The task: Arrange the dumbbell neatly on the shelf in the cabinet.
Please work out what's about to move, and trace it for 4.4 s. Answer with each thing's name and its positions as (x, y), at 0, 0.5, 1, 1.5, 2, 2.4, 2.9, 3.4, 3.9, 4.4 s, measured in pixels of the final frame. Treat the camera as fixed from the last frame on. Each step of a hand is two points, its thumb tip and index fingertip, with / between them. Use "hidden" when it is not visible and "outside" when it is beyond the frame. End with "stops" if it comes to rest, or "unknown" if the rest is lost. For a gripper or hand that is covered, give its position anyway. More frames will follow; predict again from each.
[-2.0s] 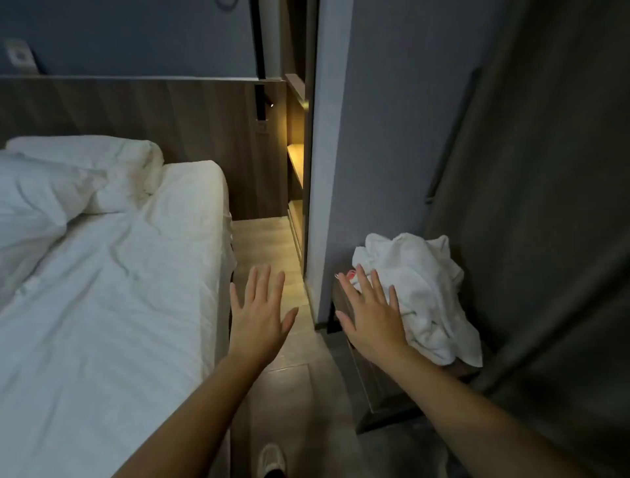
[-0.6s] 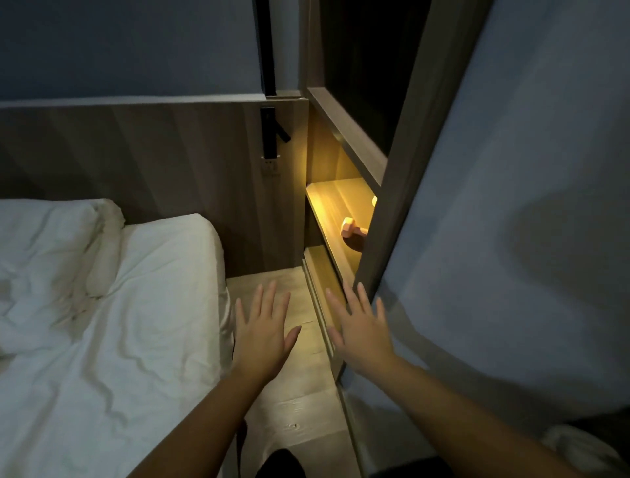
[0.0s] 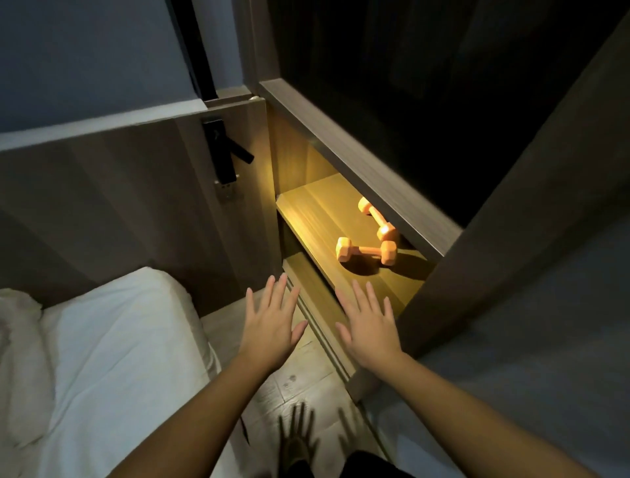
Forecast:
orange-pink dumbbell: (377, 218) (377, 218) (377, 218) (377, 218) (377, 218) (377, 218) (370, 215) (365, 221) (353, 232) (342, 228)
left hand: (307, 315)/(296, 281) (300, 263)/(297, 238) (292, 235)/(298, 217) (282, 263)/(293, 245) (297, 255)/(308, 237) (329, 235)/(345, 225) (365, 226)/(383, 216) (374, 229)/(379, 224) (360, 235)/(369, 232) (333, 246)/(342, 232)
right hand: (335, 319)/(339, 283) (319, 275)/(325, 248) (311, 251)/(322, 232) (307, 270)/(322, 254) (314, 267)/(332, 254) (338, 249)/(351, 239) (347, 261)/(359, 252) (343, 259)/(356, 245) (347, 261)/(368, 255) (346, 260)/(362, 251)

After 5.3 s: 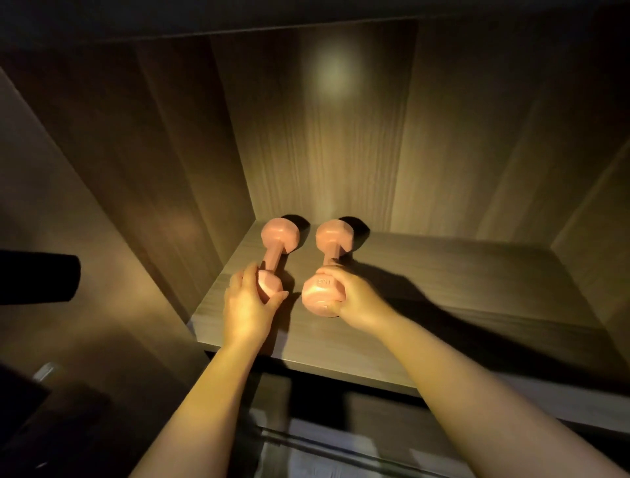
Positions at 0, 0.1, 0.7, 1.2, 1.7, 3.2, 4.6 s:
orange-pink dumbbell: (330, 262) (325, 259) (319, 254) (316, 253) (312, 250) (285, 233) (285, 235)
orange-pink dumbbell: (272, 259) (265, 255) (250, 235) (251, 230) stops
left hand: (285, 292)/(259, 264) (278, 285)/(249, 261) (255, 263)/(229, 241) (253, 255)/(228, 231) (290, 290)/(277, 263) (287, 262)/(266, 236) (268, 280)/(221, 249)
right hand: (324, 305)/(318, 268) (320, 303)/(313, 267) (316, 299)/(306, 261) (314, 295)/(304, 260) (316, 293)/(319, 257) (325, 294)/(335, 269) (296, 270)/(312, 236)

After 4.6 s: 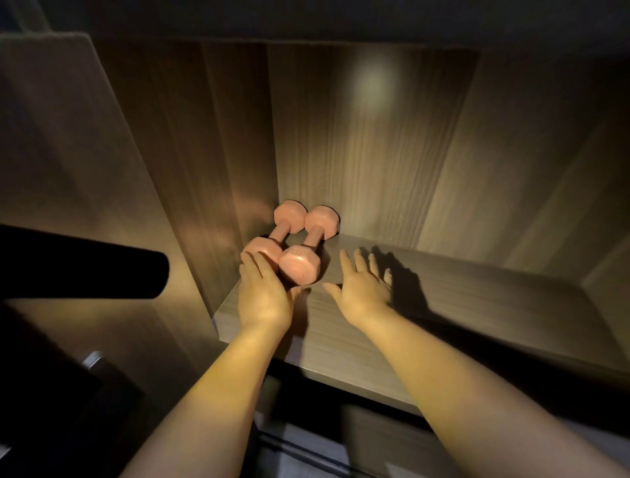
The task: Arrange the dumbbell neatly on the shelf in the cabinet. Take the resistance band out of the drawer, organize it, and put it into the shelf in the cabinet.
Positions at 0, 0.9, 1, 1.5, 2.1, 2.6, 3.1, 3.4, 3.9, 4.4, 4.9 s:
left hand: (296, 286)/(252, 249) (392, 383)/(362, 321) (411, 386)/(375, 323) outside unknown
right hand: (326, 279)/(343, 246) (433, 366)/(437, 310) (450, 373)/(448, 313) outside unknown

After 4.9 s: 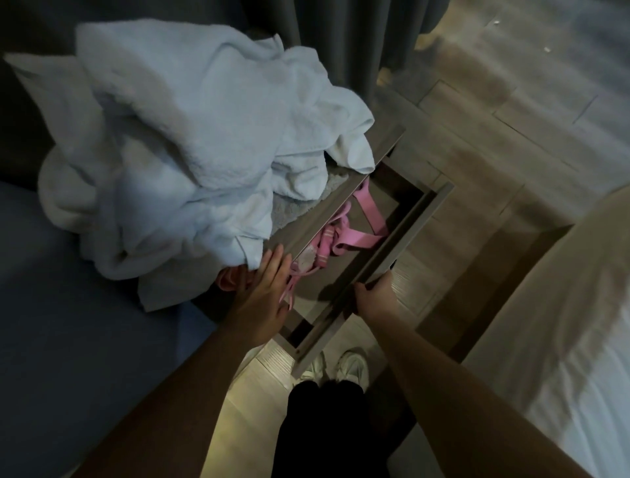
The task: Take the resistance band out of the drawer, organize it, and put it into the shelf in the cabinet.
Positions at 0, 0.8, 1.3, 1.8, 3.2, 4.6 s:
wooden drawer with black handle: (369, 269) (405, 303) (417, 311) (412, 316) (412, 316) hidden
pink resistance band with heart handles: (308, 264) (308, 264) (308, 264) (333, 278) hidden hidden
pink resistance band with heart handles: (377, 231) (377, 231) (377, 231) (417, 260) outside hidden
left hand: (288, 299)/(287, 254) (287, 301)/(285, 254) (290, 300)/(285, 252) (335, 297)/(332, 265) unknown
right hand: (356, 283)/(373, 267) (400, 322)/(409, 310) (409, 327)/(429, 310) (395, 278)/(399, 254) outside unknown

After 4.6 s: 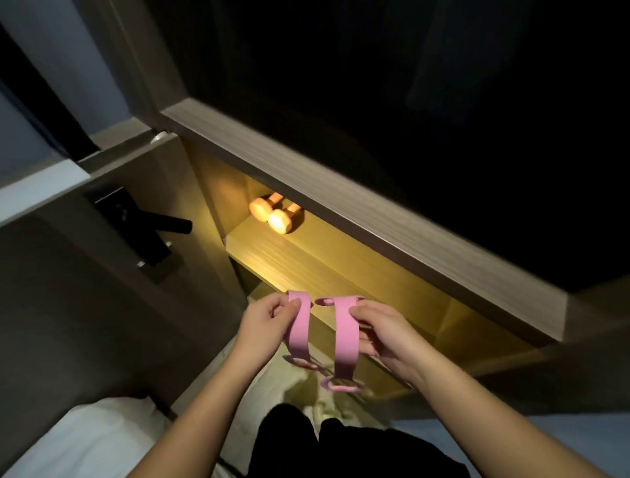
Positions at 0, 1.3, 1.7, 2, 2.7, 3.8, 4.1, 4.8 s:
pink resistance band with heart handles: (299, 323) (199, 385) (202, 378) (206, 375) (198, 390) (202, 402) (196, 411) (192, 409)
pink resistance band with heart handles: (346, 335) (232, 398) (241, 390) (236, 394) (221, 392) (220, 403) (214, 410) (208, 405)
left hand: (296, 301)/(296, 319) (219, 355)/(232, 350) (223, 346)/(238, 350) (223, 342)/(239, 341) (228, 360)/(237, 359) (229, 368)/(232, 360) (226, 377)/(227, 373) (227, 369)/(230, 366)
right hand: (347, 311)/(338, 312) (255, 360)/(246, 363) (265, 366)/(260, 358) (260, 367)/(254, 364) (241, 363)/(240, 356) (245, 378)/(249, 375) (246, 381)/(241, 379) (243, 378)/(239, 375)

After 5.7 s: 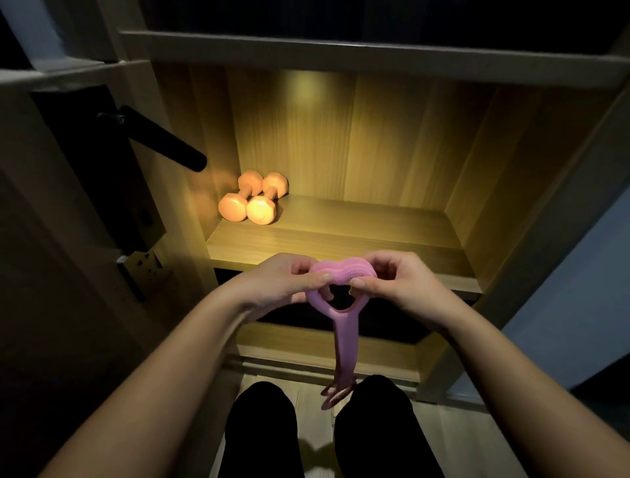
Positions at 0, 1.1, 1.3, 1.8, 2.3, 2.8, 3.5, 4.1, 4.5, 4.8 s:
pink resistance band with heart handles: (344, 347) (330, 317) (330, 313) (323, 321) (332, 311) (325, 292) (324, 272) (342, 280) stops
pink resistance band with heart handles: (348, 347) (333, 317) (333, 313) (325, 322) (335, 311) (327, 293) (324, 270) (343, 278) stops
left hand: (333, 277)/(336, 281) (345, 251)/(335, 233) (338, 248)/(333, 241) (340, 234)/(338, 227) (339, 233)/(335, 224) (351, 260)/(342, 247) (282, 300)/(280, 290) (255, 310)/(251, 307) (237, 288)/(240, 290) (240, 289)/(241, 293)
right hand: (350, 285)/(346, 272) (345, 244)/(349, 239) (344, 249)/(345, 239) (342, 237)/(345, 236) (343, 233)/(346, 233) (349, 189)/(357, 197) (418, 223)/(419, 230) (439, 248)/(441, 255) (439, 262)/(440, 269) (440, 268)/(437, 277)

